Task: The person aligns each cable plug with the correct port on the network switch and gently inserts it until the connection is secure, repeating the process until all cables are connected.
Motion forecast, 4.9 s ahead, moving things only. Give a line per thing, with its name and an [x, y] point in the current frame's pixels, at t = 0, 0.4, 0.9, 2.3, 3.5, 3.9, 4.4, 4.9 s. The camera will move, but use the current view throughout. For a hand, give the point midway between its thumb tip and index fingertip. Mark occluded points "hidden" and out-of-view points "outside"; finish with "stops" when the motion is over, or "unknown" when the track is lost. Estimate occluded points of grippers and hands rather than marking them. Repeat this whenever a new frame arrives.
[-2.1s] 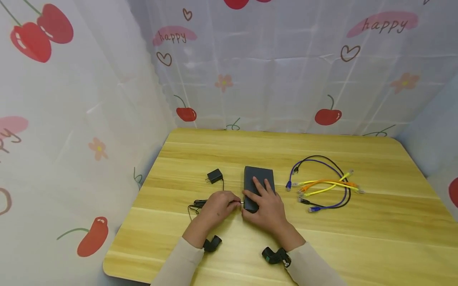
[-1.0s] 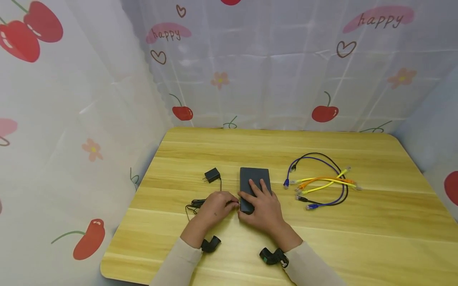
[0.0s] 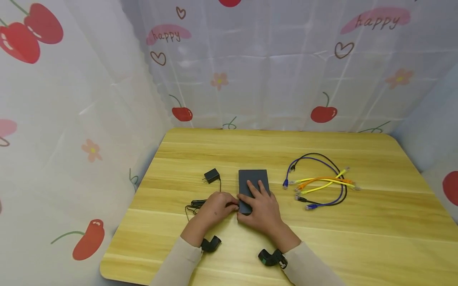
blue ethernet cable: [333, 170] [333, 170] [333, 170] [333, 170] [333, 170] [335, 171] [329, 169] [321, 168]
left hand: [242, 206] [240, 207] [239, 205] [261, 196] [270, 201] [271, 201] [270, 198] [270, 197]

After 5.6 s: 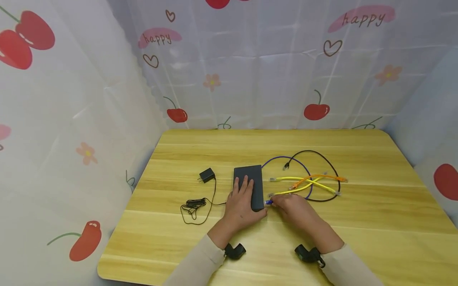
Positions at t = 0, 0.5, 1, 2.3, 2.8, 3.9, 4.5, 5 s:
black ethernet cable: [332, 164] [332, 164] [332, 164] [332, 164] [334, 167] [334, 167] [326, 165] [319, 163]
right hand: [274, 203] [274, 206] [275, 207] [270, 208] [293, 200] [303, 203] [293, 196] [284, 194]

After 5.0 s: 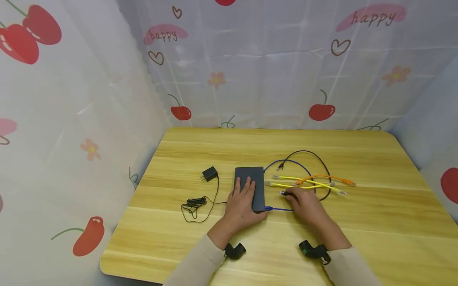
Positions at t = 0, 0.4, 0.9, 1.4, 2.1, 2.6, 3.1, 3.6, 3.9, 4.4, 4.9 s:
black ethernet cable: [324, 164] [323, 165] [321, 166] [322, 167] [319, 167] [319, 167] [314, 167] stops
right hand: [287, 195] [280, 196] [273, 201] [273, 203] [270, 202] [271, 197] [275, 186] [274, 188] [274, 193] stops

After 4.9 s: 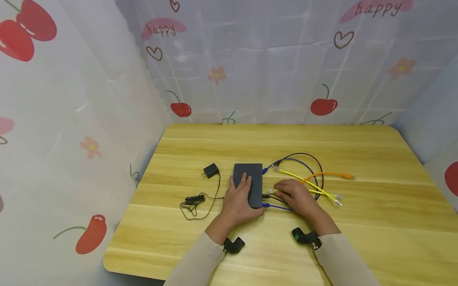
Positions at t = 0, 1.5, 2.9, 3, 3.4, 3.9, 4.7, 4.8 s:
yellow ethernet cable: [305, 191] [305, 191] [273, 191] stops
orange ethernet cable: [326, 173] [326, 173] [318, 181] [318, 181] [316, 182] [317, 188] [296, 186] [295, 186]
right hand: [277, 190] [271, 188] [298, 190] [297, 194] [292, 191] [294, 183] [272, 183] [271, 183]

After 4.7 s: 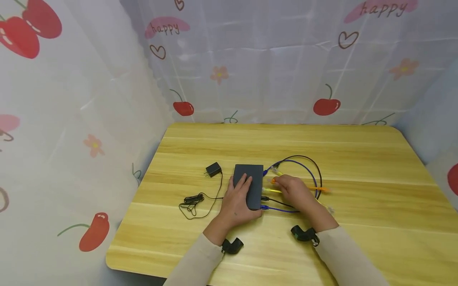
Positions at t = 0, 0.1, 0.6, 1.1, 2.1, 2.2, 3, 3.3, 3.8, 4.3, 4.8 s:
yellow ethernet cable: [283, 174] [283, 174] [283, 174] [283, 174] [283, 174] [285, 175] [305, 187] [317, 191] [314, 187] [310, 183] [308, 183]
orange ethernet cable: [301, 186] [299, 186] [296, 185] [298, 183] [298, 183] [281, 184] stops
right hand: [275, 182] [273, 183] [271, 183] [271, 184] [273, 178] [277, 176] [282, 177] [285, 170] [279, 175] [274, 177] [272, 177]

